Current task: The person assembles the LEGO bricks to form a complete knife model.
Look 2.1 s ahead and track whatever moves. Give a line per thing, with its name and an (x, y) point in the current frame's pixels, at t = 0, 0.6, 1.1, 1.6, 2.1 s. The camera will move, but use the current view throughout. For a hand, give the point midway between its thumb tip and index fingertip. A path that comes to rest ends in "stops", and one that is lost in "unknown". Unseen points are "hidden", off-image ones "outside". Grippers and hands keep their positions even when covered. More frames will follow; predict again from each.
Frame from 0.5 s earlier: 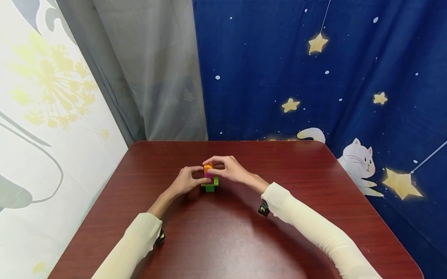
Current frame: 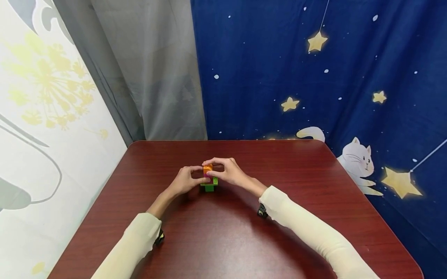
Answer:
multicolored LEGO knife model: (209, 179) (209, 179) (211, 180) (223, 177) (229, 174)
left hand: (204, 176) (205, 176) (206, 177) (218, 174) (223, 171)
right hand: (201, 170) (201, 170) (203, 169) (216, 163) (227, 165)

